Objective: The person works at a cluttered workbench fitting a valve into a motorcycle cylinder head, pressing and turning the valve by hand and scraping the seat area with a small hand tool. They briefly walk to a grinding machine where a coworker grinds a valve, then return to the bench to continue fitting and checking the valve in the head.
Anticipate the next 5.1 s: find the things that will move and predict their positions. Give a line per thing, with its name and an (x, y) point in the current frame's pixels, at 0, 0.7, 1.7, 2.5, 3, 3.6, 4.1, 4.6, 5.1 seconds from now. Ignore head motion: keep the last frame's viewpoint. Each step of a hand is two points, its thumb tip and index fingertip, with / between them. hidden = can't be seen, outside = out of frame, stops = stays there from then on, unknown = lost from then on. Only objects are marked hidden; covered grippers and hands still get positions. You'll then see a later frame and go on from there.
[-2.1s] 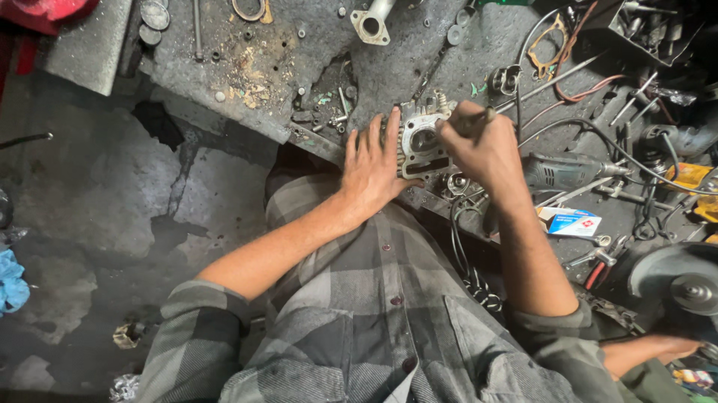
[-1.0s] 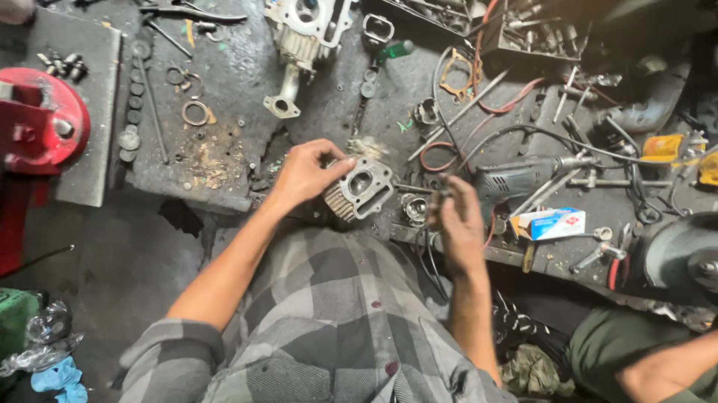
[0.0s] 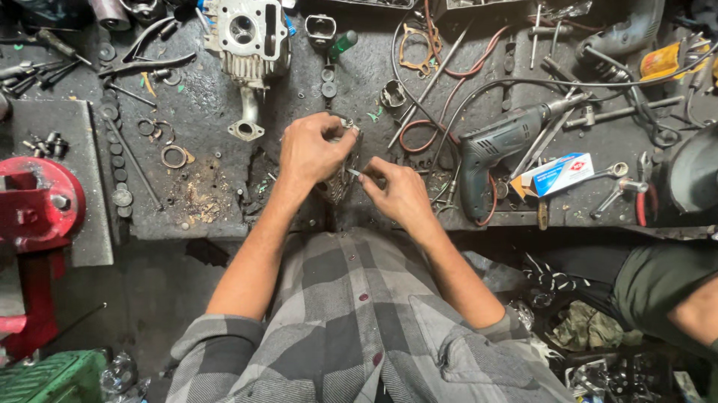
small finned motorcycle cylinder head: (338, 166) (338, 166) (340, 164) (344, 146) (335, 155) (339, 150) (340, 155) (341, 155) (336, 158)
small silver valve stem: (357, 174) (359, 177) (363, 167) (363, 169) (354, 190) (355, 177) (359, 172) stops
left hand: (354, 133)/(340, 131) (356, 134)/(342, 130) (354, 128)/(340, 128) (348, 133)/(343, 110) (343, 167)/(348, 152) (343, 152)/(347, 140) stops
right hand: (361, 178)/(368, 172) (360, 181)/(366, 172) (368, 169)/(374, 162) (369, 176)/(376, 174) (360, 193)/(372, 192) (358, 177)/(368, 172) (363, 172)/(373, 166) (361, 177)/(369, 168) (359, 181)/(372, 175)

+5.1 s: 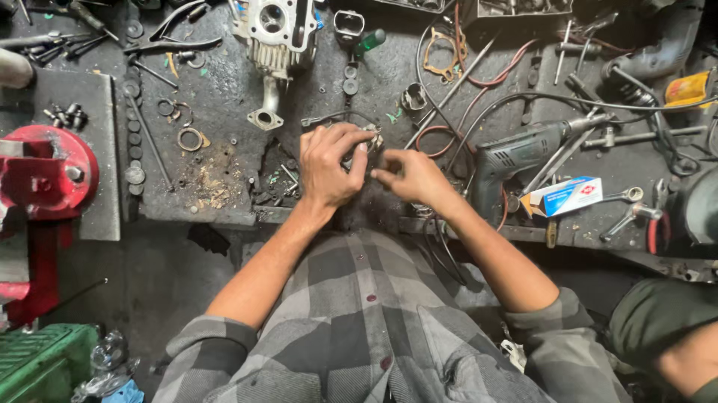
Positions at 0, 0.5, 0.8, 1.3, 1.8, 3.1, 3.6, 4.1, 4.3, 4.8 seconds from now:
left hand: (362, 147)/(369, 136) (364, 134)/(371, 126) (363, 133)/(368, 124) (361, 131)/(367, 120) (362, 127)/(368, 117) (358, 148)/(364, 136) stops
right hand: (373, 180)/(386, 176) (374, 172)/(386, 167) (373, 168)/(384, 164) (379, 163)/(389, 156) (376, 163)/(389, 161) (374, 175)/(381, 167) (371, 175)/(383, 174) (372, 175)/(382, 177) (370, 177)/(380, 181) (373, 172)/(385, 170)

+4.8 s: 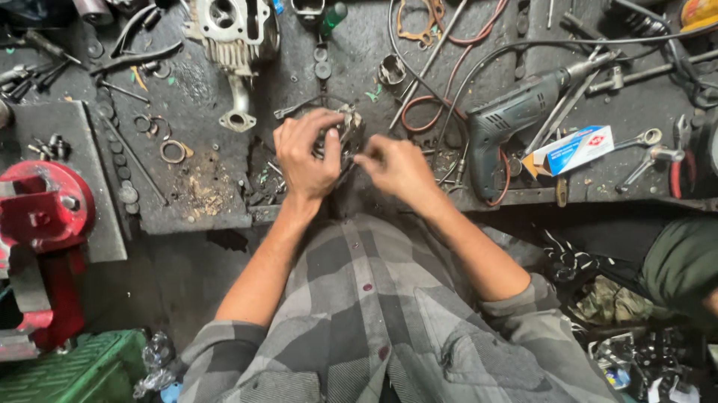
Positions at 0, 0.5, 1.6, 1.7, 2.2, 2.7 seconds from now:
small silver valve stem: (353, 158) (352, 162) (357, 129) (355, 121) (355, 128) (349, 131)
left hand: (332, 133)/(337, 120) (332, 136)/(338, 123) (334, 105)/(340, 96) (331, 101)/(338, 94) (327, 90)/(335, 84) (328, 85)/(333, 81)
right hand: (357, 158)/(370, 154) (357, 162)/(368, 153) (358, 133)/(371, 127) (358, 132)/(367, 128) (357, 132)/(366, 121) (355, 133)/(360, 118)

